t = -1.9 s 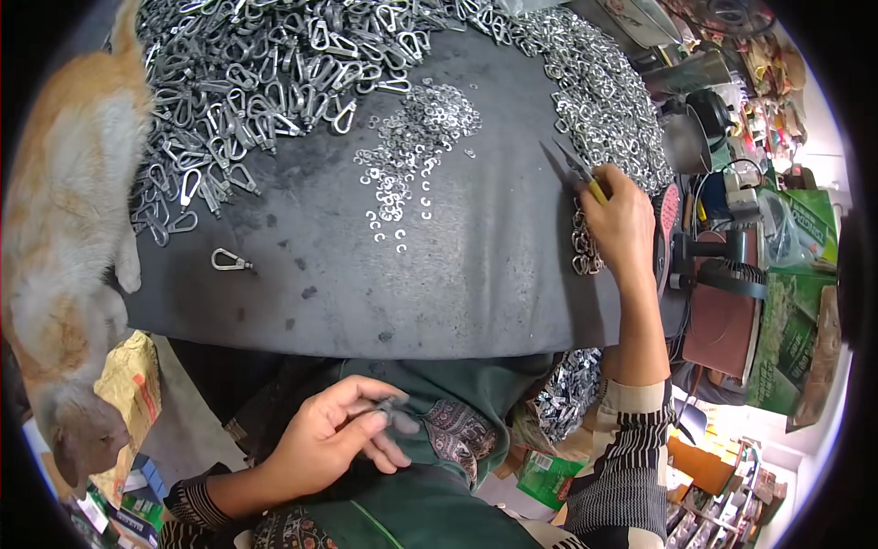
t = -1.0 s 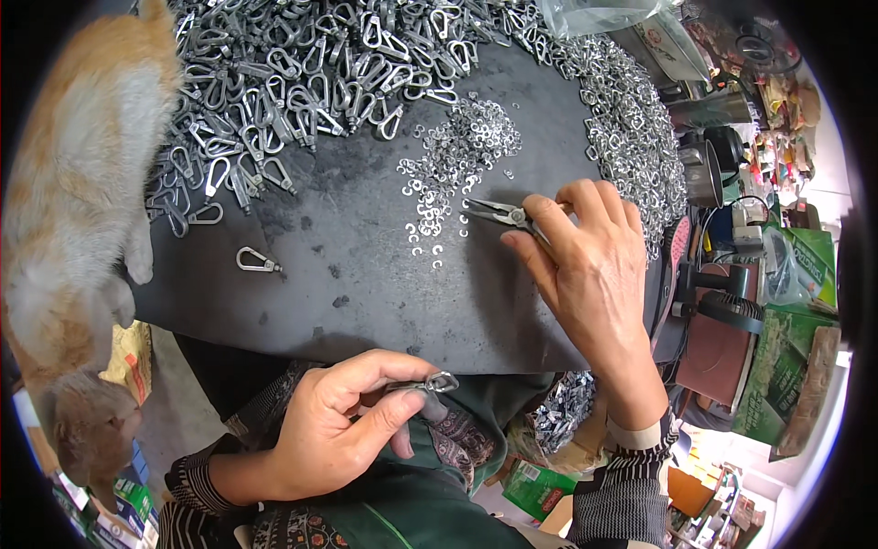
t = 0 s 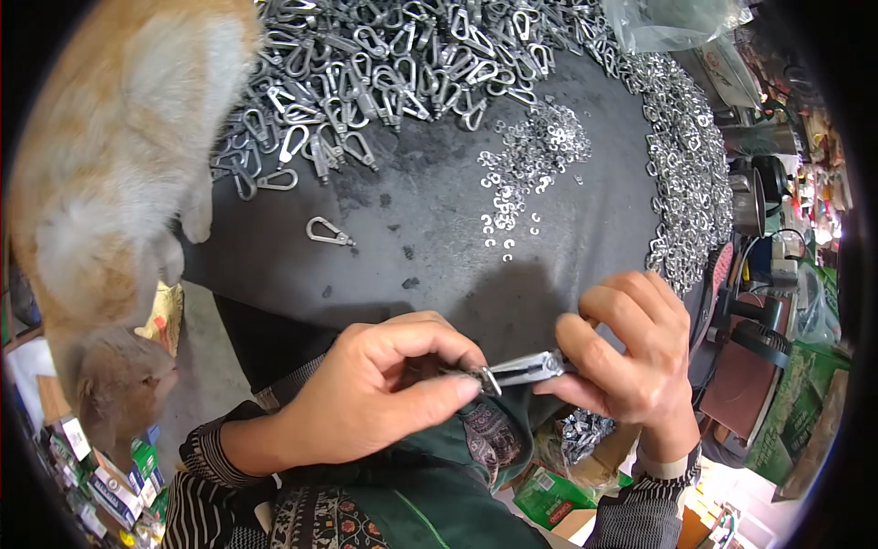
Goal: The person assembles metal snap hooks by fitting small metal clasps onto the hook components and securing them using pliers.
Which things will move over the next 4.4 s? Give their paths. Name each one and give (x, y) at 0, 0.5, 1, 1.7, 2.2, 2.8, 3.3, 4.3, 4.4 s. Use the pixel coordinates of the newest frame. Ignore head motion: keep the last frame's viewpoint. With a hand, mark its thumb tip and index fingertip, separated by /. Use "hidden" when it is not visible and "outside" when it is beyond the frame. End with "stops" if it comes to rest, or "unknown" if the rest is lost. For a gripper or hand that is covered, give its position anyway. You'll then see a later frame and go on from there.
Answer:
yellow-handled needle-nose pliers: (543, 365) (548, 386) (638, 143) (562, 366) (562, 250) (557, 238) (580, 336) (660, 217) (650, 202)
metal snap hook: hidden hidden (292, 140) (486, 362) (466, 400) (449, 363) (474, 342) hidden hidden
metal swivel D-ring: hidden hidden hidden (513, 355) (498, 408) (487, 367) (505, 346) hidden hidden
left hand: (473, 386)/(479, 366) (307, 162)/(335, 131) (286, 153)/(290, 126) (484, 374)/(513, 329) (467, 413)/(491, 395) (465, 382)/(477, 363) (486, 350)/(501, 342) (404, 407)/(440, 369) (408, 402)/(445, 362)
right hand: (537, 380)/(569, 331) (549, 402)/(570, 375) (640, 153)/(652, 165) (521, 353)/(531, 345) (566, 270)/(586, 244) (560, 258)/(584, 250) (574, 355)/(604, 315) (663, 226)/(670, 219) (660, 214)/(667, 208)

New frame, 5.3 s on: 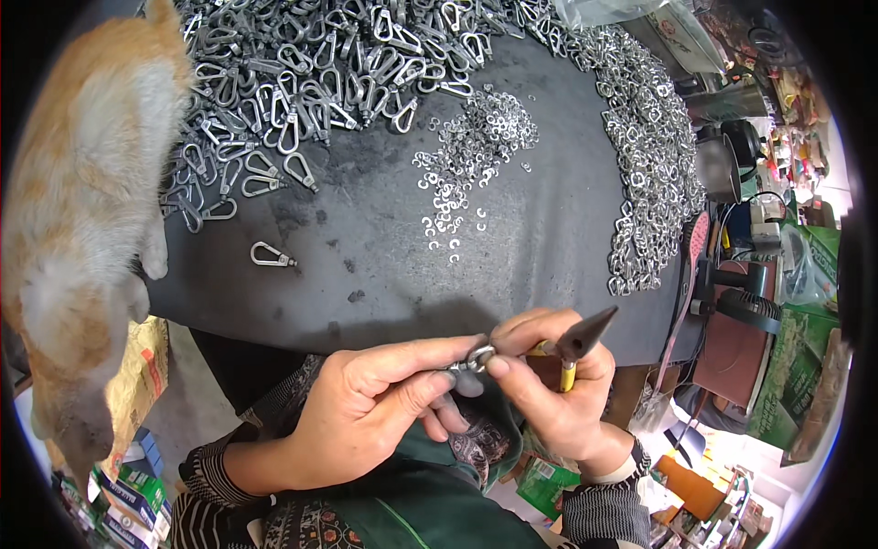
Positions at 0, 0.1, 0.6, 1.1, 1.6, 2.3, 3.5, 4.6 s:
yellow-handled needle-nose pliers: (572, 347) (564, 359) (466, 249) (563, 253) (558, 255) (520, 375) (598, 299) (553, 254)
metal snap hook: (450, 369) (447, 376) (430, 421) (442, 433) (434, 394) (427, 387) hidden hidden
metal snap hook: hidden hidden hidden hidden hidden hidden (352, 270) (445, 397)
metal swivel D-ring: (480, 358) (474, 365) (463, 421) (469, 437) (459, 395) (460, 387) hidden hidden
metal swivel D-ring: hidden hidden hidden hidden hidden hidden (562, 287) (479, 403)
left hand: (441, 374)/(473, 336) (440, 382)/(472, 349) (437, 431)/(458, 416) (449, 441)/(472, 427) (436, 406)/(453, 388) (426, 385)/(441, 362) (345, 283)/(357, 232) (459, 409)/(477, 393)
right hand: (489, 361)/(502, 345) (491, 367)/(504, 353) (469, 284)/(487, 224) (573, 267)/(591, 242) (566, 275)/(585, 246) (516, 386)/(544, 351) (563, 297)/(571, 292) (553, 272)/(580, 268)

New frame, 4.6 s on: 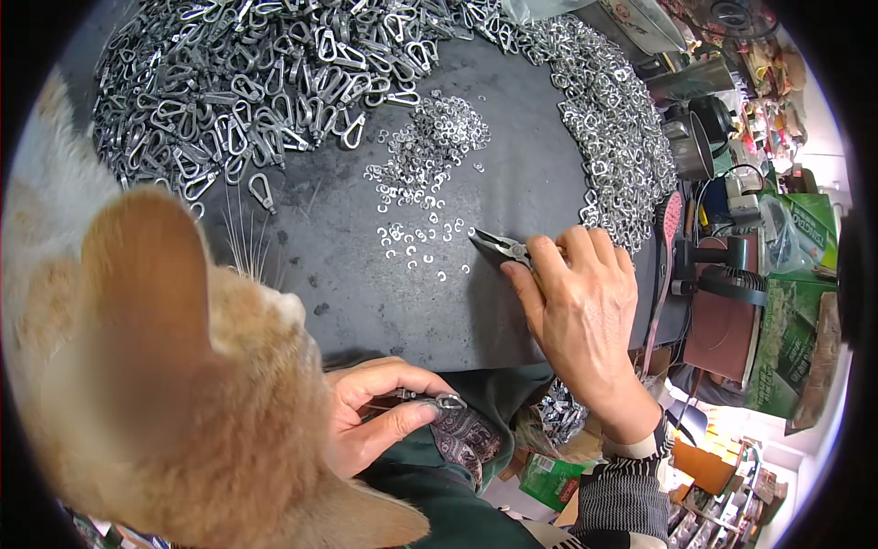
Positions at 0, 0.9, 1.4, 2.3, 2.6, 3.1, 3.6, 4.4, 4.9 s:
yellow-handled needle-nose pliers: (513, 250) (516, 359) (580, 218) (508, 339) (483, 379) (502, 206) (513, 265) (487, 295) (466, 317)
metal snap hook: (416, 399) (420, 365) hidden hidden hidden hidden hidden hidden hidden
metal snap hook: hidden hidden (349, 388) (460, 364) (450, 384) (435, 413) (403, 355) (394, 375) (375, 350)
metal swivel D-ring: (450, 402) (455, 368) hidden hidden hidden hidden hidden hidden hidden
metal swivel D-ring: hidden hidden hidden (489, 360) (479, 382) (464, 415) (429, 353) (426, 372) (406, 346)
left hand: (430, 410)/(447, 393) (426, 371)/(437, 364) (341, 390)/(353, 364) (449, 371)/(464, 347) (451, 385)/(466, 366) (437, 424)/(455, 409) (406, 368)/(422, 351) (407, 387)/(419, 370) (383, 358)/(402, 341)
right hand: (516, 268)/(541, 261) (521, 372)/(546, 339) (587, 228)/(600, 221) (508, 360)/(507, 338) (487, 386)/(495, 343) (512, 223)/(528, 199) (520, 277)/(546, 250) (464, 228)/(485, 203) (477, 341)/(495, 285)

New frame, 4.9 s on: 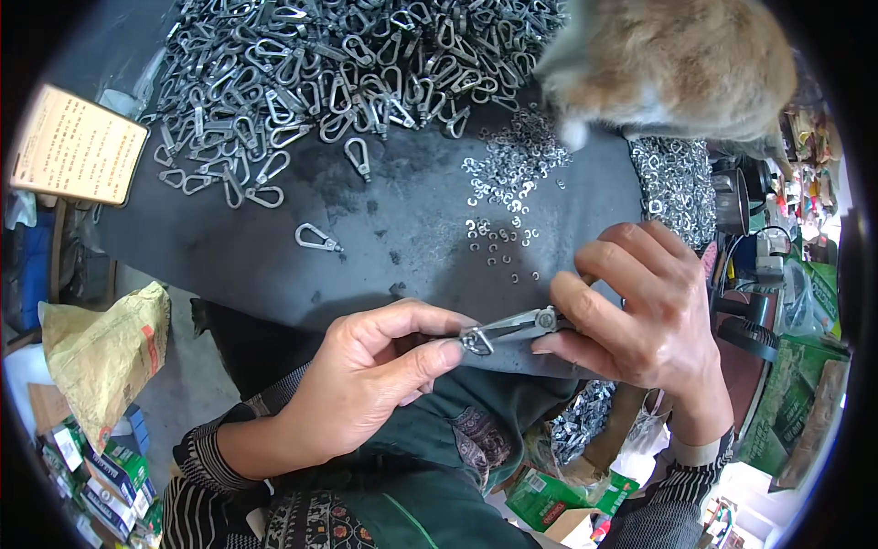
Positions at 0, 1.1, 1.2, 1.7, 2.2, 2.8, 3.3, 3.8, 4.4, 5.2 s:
yellow-handled needle-nose pliers: (540, 321) (561, 359) (574, 353) hidden hidden (588, 344) (637, 260) (646, 270) (599, 347) (569, 378)
metal snap hook: hidden hidden hidden hidden hidden hidden hidden (198, 184) (427, 373) (475, 391)
metal swivel D-ring: hidden hidden hidden hidden hidden hidden hidden hidden (581, 335) (525, 376)
left hand: (453, 348)/(470, 335) (213, 360)/(221, 365) (208, 358)/(216, 362) (226, 314)/(249, 313) (207, 281)/(222, 278) (182, 183)/(183, 132) (198, 211)/(191, 186) (209, 189)/(195, 171) (422, 376)/(455, 360) (475, 398)/(497, 370)
right hand: (544, 345)/(574, 296) (563, 371)/(567, 350) (571, 361)/(577, 344) (605, 359)/(624, 342) (585, 364)/(599, 359) (569, 337)/(583, 333) (638, 269)/(649, 267) (658, 278)/(665, 269) (590, 353)/(596, 350) (527, 385)/(540, 382)

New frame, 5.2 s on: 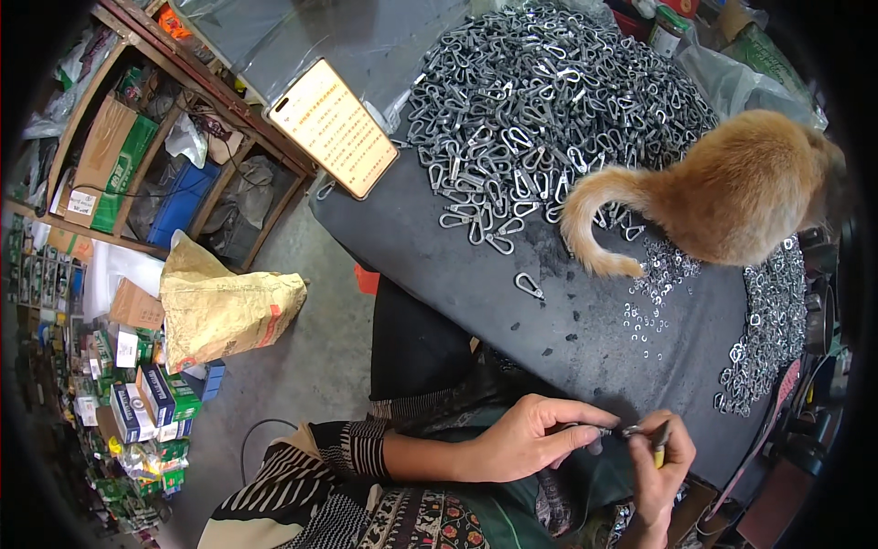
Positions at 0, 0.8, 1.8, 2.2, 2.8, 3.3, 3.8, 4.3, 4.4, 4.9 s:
yellow-handled needle-nose pliers: (661, 439) (671, 408) (667, 331) (659, 310) (652, 315) (649, 369) (666, 391) (669, 396) (668, 392) (671, 415)
metal snap hook: (593, 431) (550, 449) (539, 451) (542, 438) (549, 411) (574, 375) (592, 393) (613, 383) (612, 381) (615, 397)
metal swivel D-ring: (630, 431) (567, 453) (558, 461) (562, 446) (571, 416) (595, 382) (613, 403) (630, 392) (629, 389) (631, 408)
left hand: (592, 435)/(613, 420) (550, 447)/(570, 451) (546, 463)/(563, 453) (544, 450)/(561, 444) (556, 421)/(573, 409) (576, 384)/(592, 377) (598, 404)/(611, 396) (620, 393)/(626, 386) (621, 390)/(624, 383) (619, 405)/(628, 400)
right hand: (629, 439)/(639, 438) (658, 419)/(683, 403) (669, 353)/(686, 324) (665, 332)/(677, 302) (659, 333)/(671, 306) (649, 388)/(669, 342) (666, 419)/(689, 373) (660, 417)/(684, 376) (662, 410)/(687, 370) (667, 424)/(694, 402)

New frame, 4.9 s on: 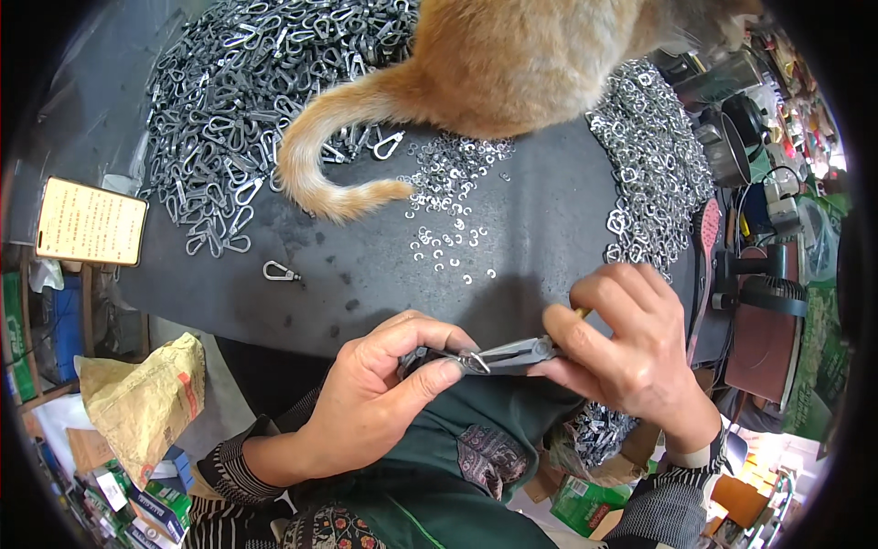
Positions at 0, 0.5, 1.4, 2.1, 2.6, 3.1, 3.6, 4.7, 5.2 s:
yellow-handled needle-nose pliers: (538, 350) (617, 212) (537, 352) (511, 236) (509, 231) (516, 333) (506, 396) (524, 353) (547, 274)
metal snap hook: hidden hidden (464, 371) (437, 417) (428, 407) (420, 361) (431, 406) hidden hidden
metal snap hook: hidden hidden hidden hidden hidden hidden hidden (460, 380) (440, 414)
metal swivel D-ring: hidden hidden (488, 360) (462, 421) (455, 408) (452, 362) (453, 405) hidden hidden
metal swivel D-ring: hidden hidden hidden hidden hidden hidden hidden (483, 370) (466, 415)
left hand: (452, 366)/(467, 352) (359, 360)/(374, 350) (462, 381)/(484, 342) (440, 422)/(457, 405) (433, 418)/(451, 396) (427, 370)/(446, 356) (435, 412)/(449, 406) (448, 387)/(474, 352) (444, 424)/(463, 409)
right hand: (541, 360)/(564, 325) (628, 227)/(636, 222) (496, 363)/(498, 338) (525, 260)/(536, 224) (534, 253)/(528, 212) (523, 346)/(541, 296) (525, 408)/(550, 381) (484, 367)/(486, 360) (556, 298)/(573, 259)

